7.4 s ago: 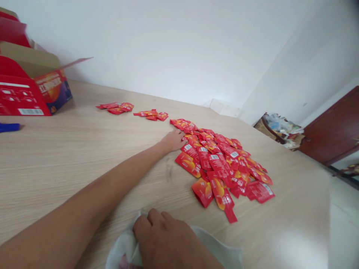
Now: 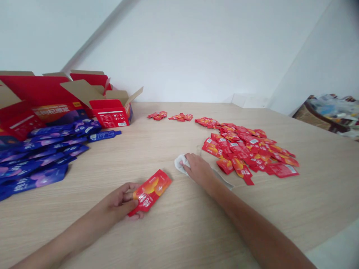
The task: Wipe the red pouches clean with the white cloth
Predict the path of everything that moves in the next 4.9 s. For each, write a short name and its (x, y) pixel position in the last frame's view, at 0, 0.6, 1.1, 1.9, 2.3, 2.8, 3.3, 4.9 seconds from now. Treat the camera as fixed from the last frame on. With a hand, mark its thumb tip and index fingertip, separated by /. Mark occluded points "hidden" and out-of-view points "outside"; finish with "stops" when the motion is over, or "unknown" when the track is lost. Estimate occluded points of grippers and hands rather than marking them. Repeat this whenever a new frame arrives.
white cloth: (182, 164) (180, 164) (153, 202) (159, 185) (151, 216) (161, 180) (176, 163) (223, 182)
red pouch: (150, 191) hidden hidden (156, 211) (160, 186) (158, 209) (157, 206) (243, 141)
right hand: (184, 163)/(185, 161) (181, 163)/(182, 162) (157, 206)/(152, 201) (165, 188)/(160, 182) (159, 212)/(152, 209) (166, 185)/(161, 178) (180, 164)/(178, 158) (183, 155)/(180, 154)

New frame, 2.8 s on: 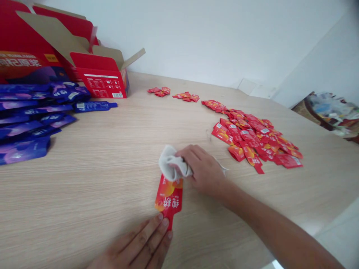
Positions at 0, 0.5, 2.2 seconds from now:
white cloth: (173, 164) (187, 147) (235, 169)
red pouch: (169, 194) (172, 193) (265, 128)
left hand: (153, 263)/(172, 239) (167, 263)/(173, 240) (283, 126)/(273, 127)
right hand: (179, 170)/(174, 162) (192, 148)/(189, 141) (196, 137)/(191, 136)

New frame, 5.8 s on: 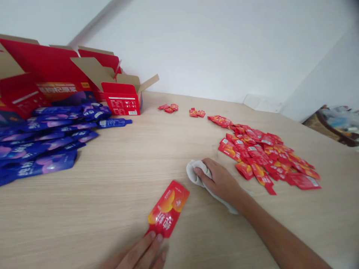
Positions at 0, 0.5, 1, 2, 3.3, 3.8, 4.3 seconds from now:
white cloth: (197, 172) (182, 181) (180, 175) (179, 178) (154, 228) (166, 200) (179, 174)
red pouch: hidden hidden (147, 215) (139, 215) (142, 198) (134, 228) (140, 216)
right hand: (197, 170)/(199, 172) (184, 182)/(183, 179) (186, 179)/(181, 174) (182, 181)/(179, 177) (162, 227)/(152, 226) (171, 202)/(166, 196) (183, 179)/(179, 174)

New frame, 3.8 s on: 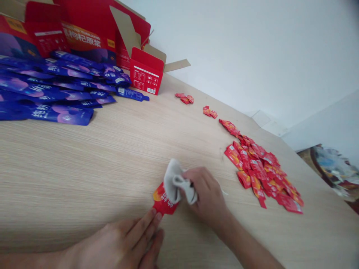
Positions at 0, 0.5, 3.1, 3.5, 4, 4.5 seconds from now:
white cloth: (178, 183) (191, 164) hidden (207, 157) (216, 171) (209, 173)
red pouch: (164, 200) (171, 190) hidden hidden hidden hidden
left hand: (168, 260)/(164, 235) (166, 262)/(165, 236) (245, 153)/(237, 153) (199, 155)/(195, 155) (218, 143)/(218, 138) (212, 121)/(213, 115)
right hand: (183, 187)/(179, 180) (194, 169)/(191, 164) unknown

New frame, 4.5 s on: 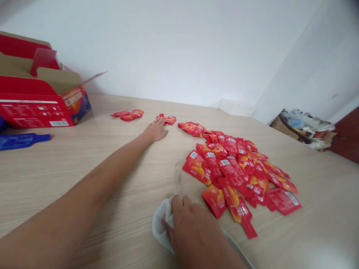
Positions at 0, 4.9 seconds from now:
white cloth: (163, 223) outside
right hand: (176, 219)/(171, 211) outside

